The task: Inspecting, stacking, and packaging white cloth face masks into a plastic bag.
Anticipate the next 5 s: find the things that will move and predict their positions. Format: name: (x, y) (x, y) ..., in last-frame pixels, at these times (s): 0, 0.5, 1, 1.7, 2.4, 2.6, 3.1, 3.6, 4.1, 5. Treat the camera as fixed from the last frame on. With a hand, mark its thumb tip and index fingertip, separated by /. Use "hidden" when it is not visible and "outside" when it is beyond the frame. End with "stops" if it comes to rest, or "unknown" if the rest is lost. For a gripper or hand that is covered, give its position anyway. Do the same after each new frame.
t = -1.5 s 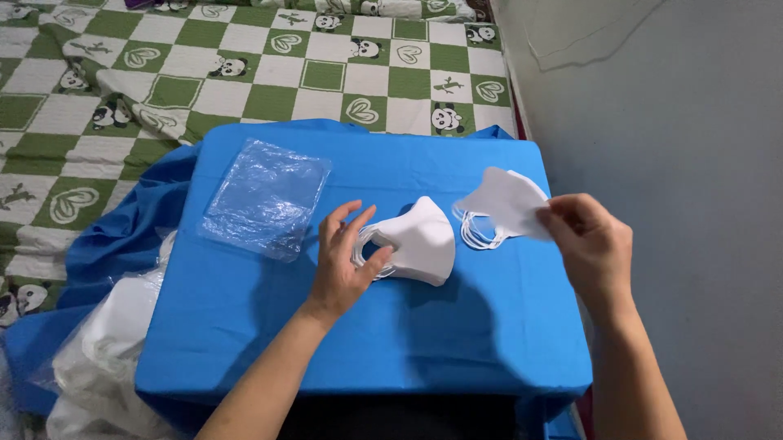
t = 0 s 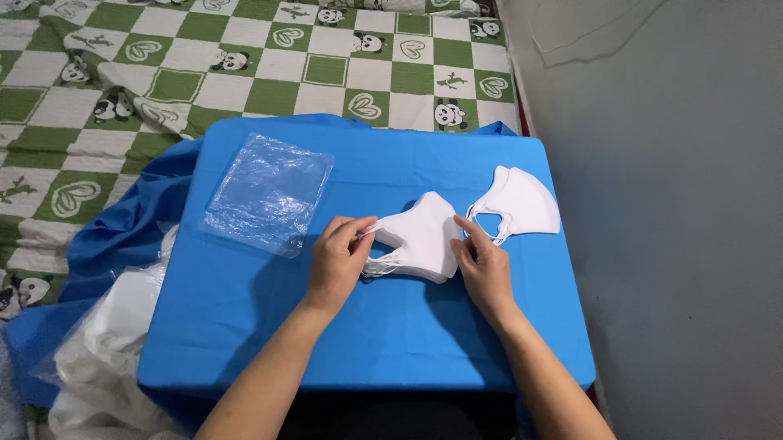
white cloth face mask: (526, 202) (526, 202) (526, 202) (518, 200) (526, 200) (527, 193) (440, 225) (423, 231) stops
left hand: (371, 235)/(376, 218) (369, 234)/(373, 218) (369, 246)/(373, 213) (377, 244)/(372, 216) (378, 243)/(372, 217) (382, 241)/(374, 212) (399, 258)/(390, 214) (373, 233)/(373, 208) (372, 242)/(372, 216) (379, 242)/(369, 214)
right hand: (455, 244)/(455, 217) (454, 243)/(454, 218) (450, 245)/(447, 222) (533, 214)/(557, 191) (550, 213)/(558, 208) (555, 210)/(559, 200) (476, 249)/(481, 211) (453, 250)/(457, 216) (452, 254)/(445, 227) (519, 213)/(546, 194)

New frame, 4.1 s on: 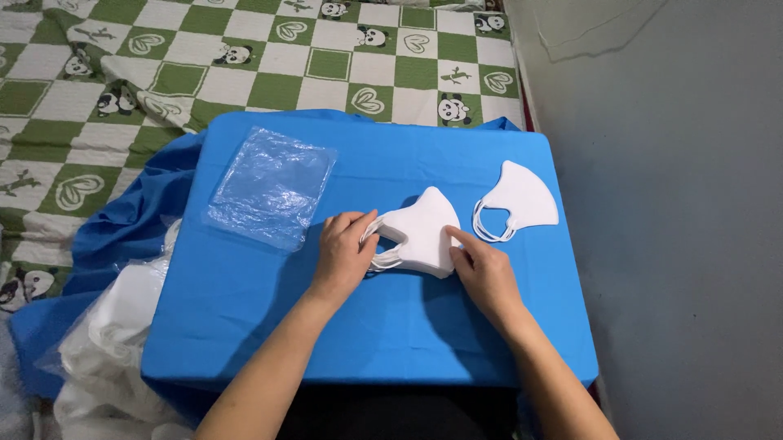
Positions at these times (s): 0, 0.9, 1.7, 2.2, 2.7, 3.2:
white cloth face mask: (525, 196) (520, 192) (522, 196) (462, 222) (433, 221) (429, 226)
left hand: (376, 238)/(376, 212) (384, 237)/(374, 210) (390, 238)/(375, 205) (416, 269)/(400, 199) (378, 226)/(373, 197) (380, 239)/(372, 208)
right hand: (456, 250)/(450, 223) (524, 210)/(552, 191) (544, 199)/(548, 201) (505, 234)/(499, 227) (465, 230)/(469, 198) (471, 229)/(469, 209)

